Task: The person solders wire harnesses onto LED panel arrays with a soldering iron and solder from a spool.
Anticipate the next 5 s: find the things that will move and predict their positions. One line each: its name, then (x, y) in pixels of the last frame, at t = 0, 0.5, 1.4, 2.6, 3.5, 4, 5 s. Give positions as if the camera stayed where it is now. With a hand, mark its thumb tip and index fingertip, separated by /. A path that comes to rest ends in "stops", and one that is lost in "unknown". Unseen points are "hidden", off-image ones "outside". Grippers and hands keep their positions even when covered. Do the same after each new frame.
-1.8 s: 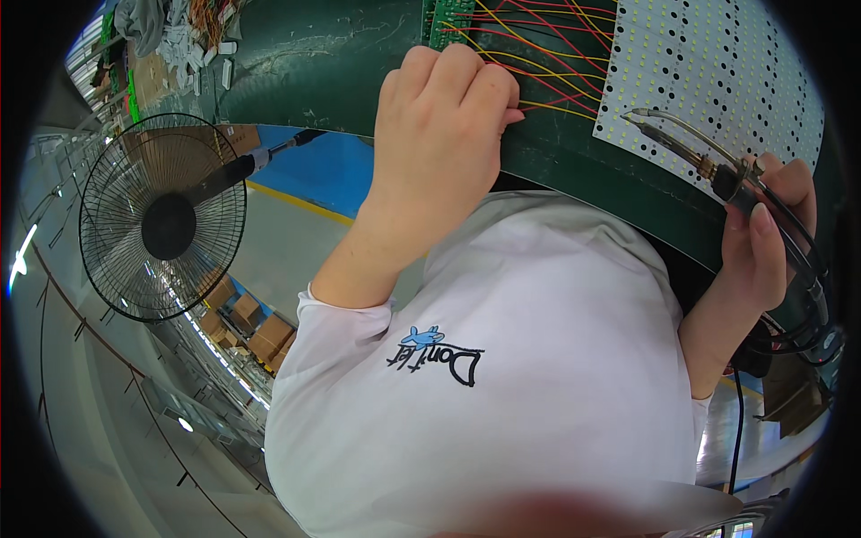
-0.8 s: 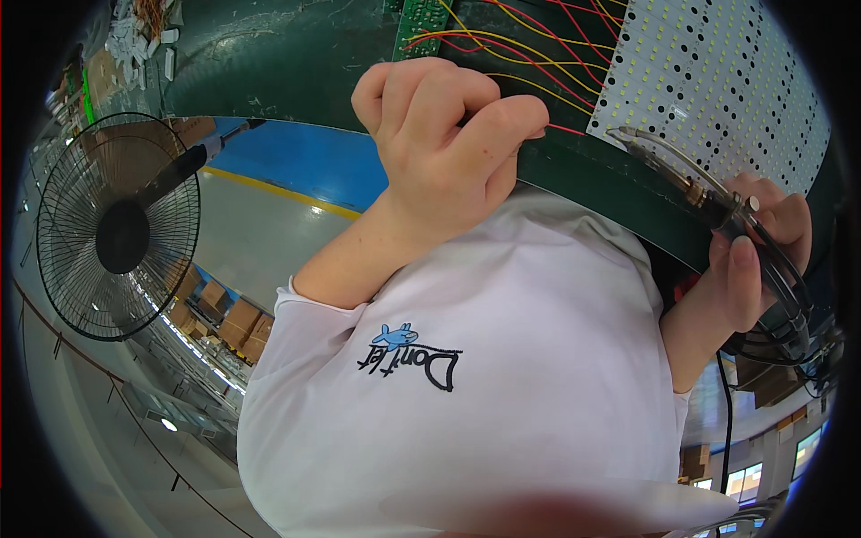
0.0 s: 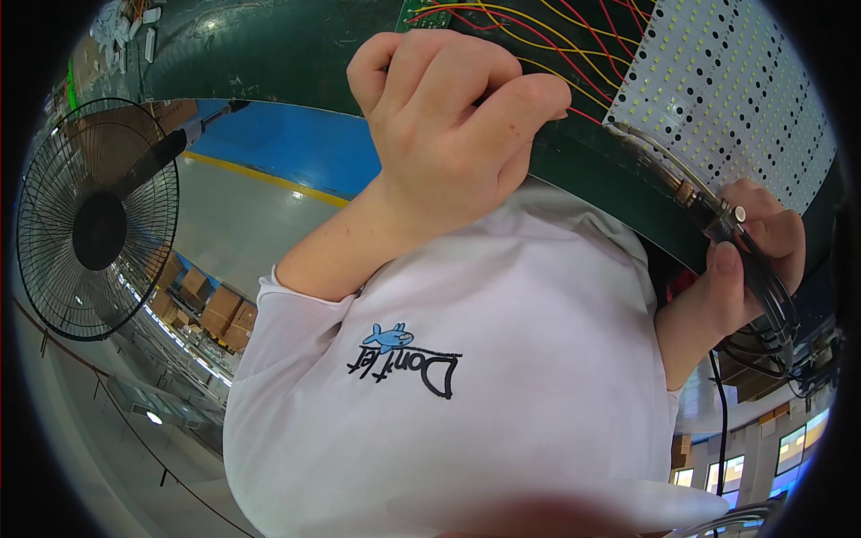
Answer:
soldering iron with solder feed tube: (713, 218) (732, 224) (740, 141) (814, 164) (808, 164) (808, 161) (803, 158)
left hand: (531, 91)/(547, 98) (534, 94)/(545, 98) outside unknown
right hand: (722, 249)/(745, 238) (747, 262)/(763, 243) (756, 156)/(766, 161) (830, 188)/(823, 182) (816, 181)/(817, 182) (818, 175)/(817, 180) (810, 174)/(816, 176)

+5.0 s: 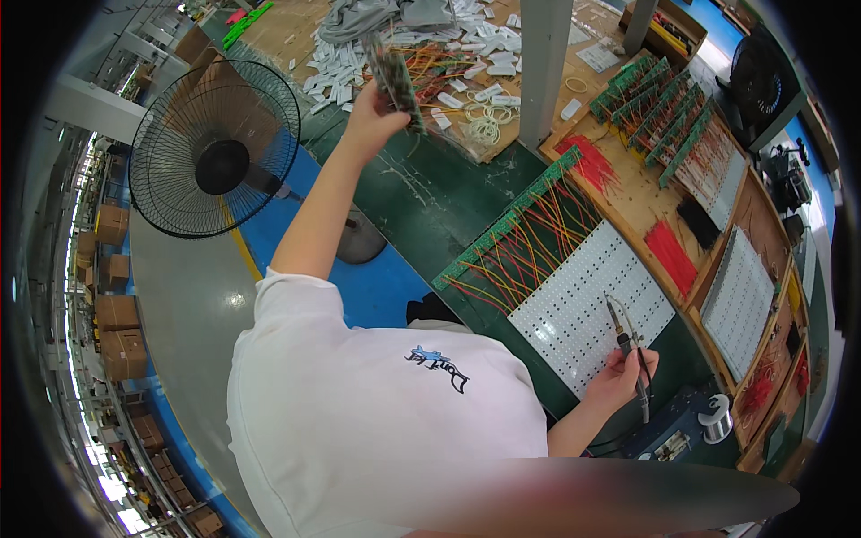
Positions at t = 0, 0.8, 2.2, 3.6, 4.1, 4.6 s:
soldering iron with solder feed tube: (627, 347) (620, 352) (613, 373) (660, 369) stops
bunch of green wired circuit boards: (400, 89) (424, 185) (436, 165) stops
green circuit strip with red and yellow wires: hidden hidden (442, 144) (536, 209) (543, 216) (539, 217)
left hand: (403, 116)/(404, 90) (404, 172)/(402, 155) (438, 151)/(433, 130) (570, 183)/(575, 175) (576, 197)/(584, 190) (574, 193)/(577, 181)
right hand: (631, 354)/(637, 354) (627, 361)/(633, 362) (626, 385)/(628, 379) (667, 385)/(668, 379) stops

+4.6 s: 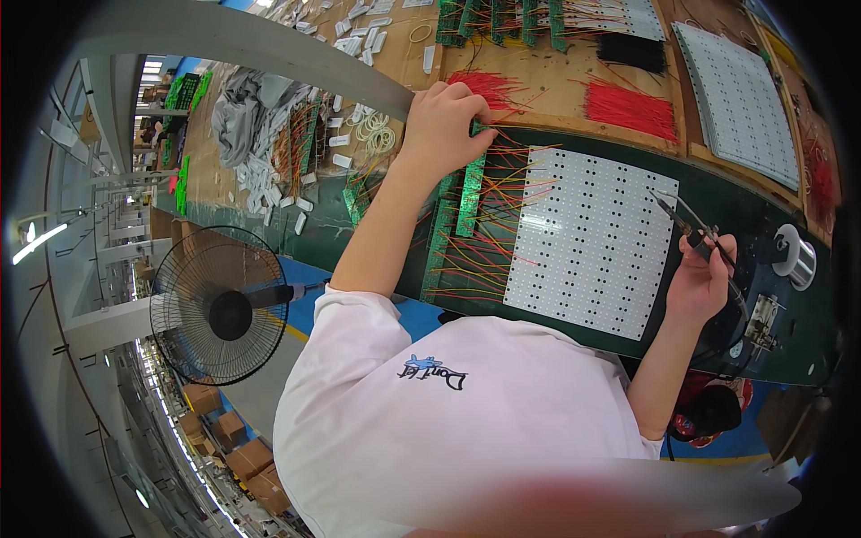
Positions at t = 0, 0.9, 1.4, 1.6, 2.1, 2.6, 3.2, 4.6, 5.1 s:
green circuit strip with red and yellow wires: (472, 179) (472, 181) (473, 181) (471, 183) (471, 184) (470, 184) (476, 186) (473, 181) (465, 160)
left hand: (488, 131)/(479, 120) (487, 133)/(482, 126) (484, 136)/(471, 130) (483, 137)/(473, 129) (478, 133)/(473, 130) (474, 136)/(473, 132) (482, 153)/(488, 140) (469, 149)/(460, 145) (461, 118)/(448, 108)

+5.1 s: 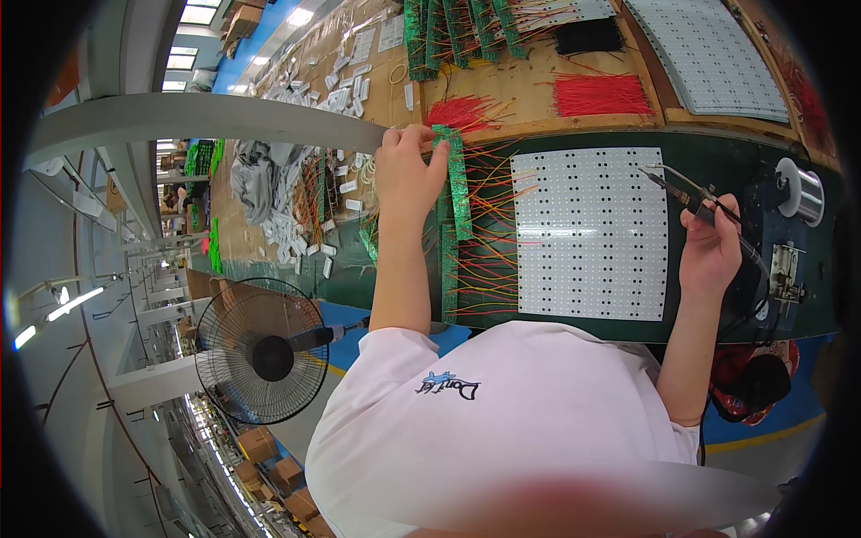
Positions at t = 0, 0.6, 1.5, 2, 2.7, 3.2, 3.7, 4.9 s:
soldering iron with solder feed tube: (700, 208) (697, 208) (698, 209) (699, 208) (700, 208) (684, 216) (627, 147) (615, 155)
green circuit strip with red and yellow wires: (457, 183) (457, 177) (460, 183) (460, 188) (465, 190) (466, 205) (478, 224) hidden
left hand: (445, 145)/(432, 139) (476, 129)/(470, 119) (468, 139)/(464, 132) (469, 137)/(461, 127) (474, 139)/(478, 131) (503, 148)/(505, 142) (524, 155)/(521, 149) (527, 153)/(522, 148)
right hand: (721, 210)/(716, 212) (719, 211)/(714, 211) (718, 210)/(714, 211) (719, 211)/(714, 211) (720, 212)/(715, 212) (692, 211)/(699, 216) (621, 145)/(634, 143) (617, 154)/(635, 151)

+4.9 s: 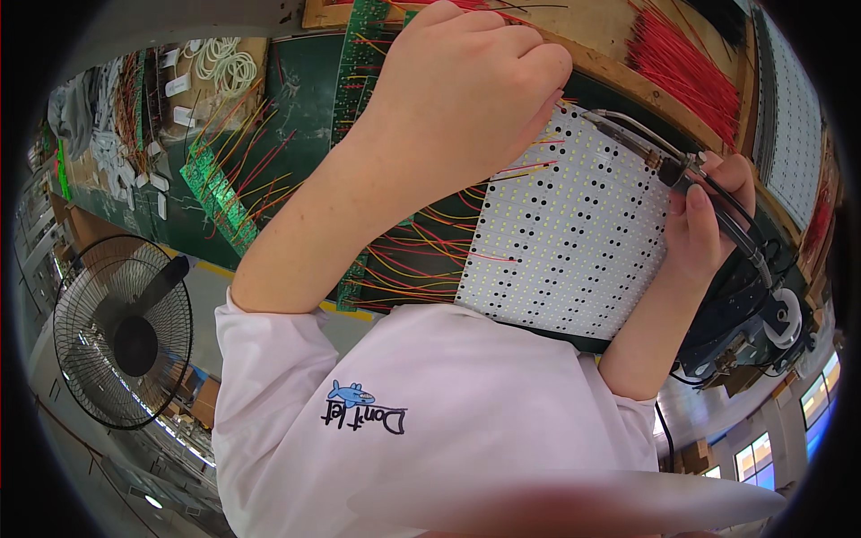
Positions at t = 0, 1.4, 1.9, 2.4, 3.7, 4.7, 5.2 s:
left hand: (555, 92)/(554, 82) (547, 90)/(539, 87) (544, 90)/(535, 87) (544, 100)/(552, 91) unknown
right hand: (694, 191)/(705, 190) (695, 191)/(707, 194) (688, 186)/(704, 192) (708, 197)/(717, 196) (685, 199)/(701, 198) (705, 184)/(712, 184) (712, 185)/(717, 184)

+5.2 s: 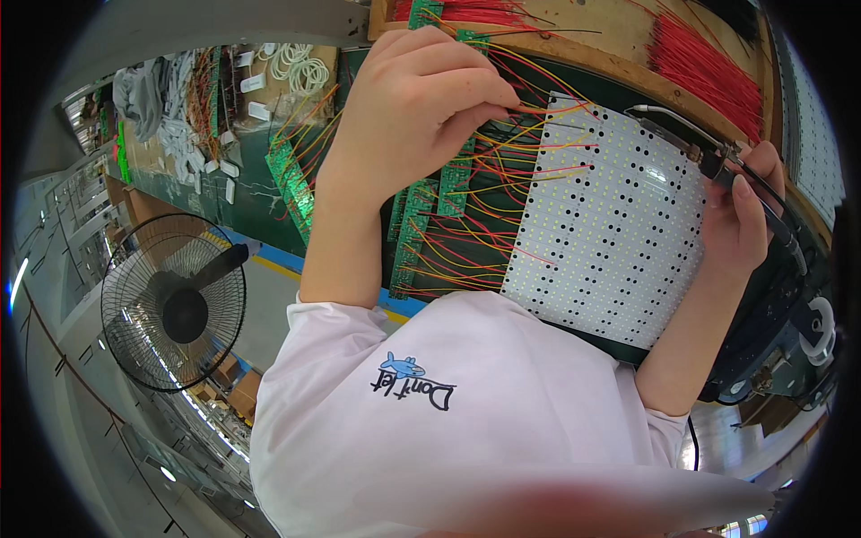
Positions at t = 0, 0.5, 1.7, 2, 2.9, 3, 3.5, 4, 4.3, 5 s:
soldering iron with solder feed tube: (718, 169) (717, 170) (705, 190) (705, 183) (694, 180) (693, 179) (726, 186) (708, 188) (705, 186) (694, 191)
green circuit strip with red and yellow wires: (461, 141) (455, 188) (452, 207) (452, 207) (452, 207) (452, 207) hidden hidden hidden hidden
left hand: (492, 107)/(496, 101) (525, 103)/(530, 91) (540, 107)/(549, 104) (544, 110)/(556, 107) (544, 112)/(557, 107) (543, 113)/(557, 108) (554, 131)/(567, 118) (560, 147)/(564, 133) (571, 140)/(564, 128) (567, 136)/(560, 131)
right hand: (738, 180)/(745, 181) (737, 182)/(745, 170) (719, 198)/(737, 204) (720, 193)/(737, 201) (707, 192)/(727, 195) (708, 193)/(727, 195) (746, 198)/(752, 196) (725, 199)/(739, 202) (723, 197)/(736, 200) (708, 204)/(731, 205)

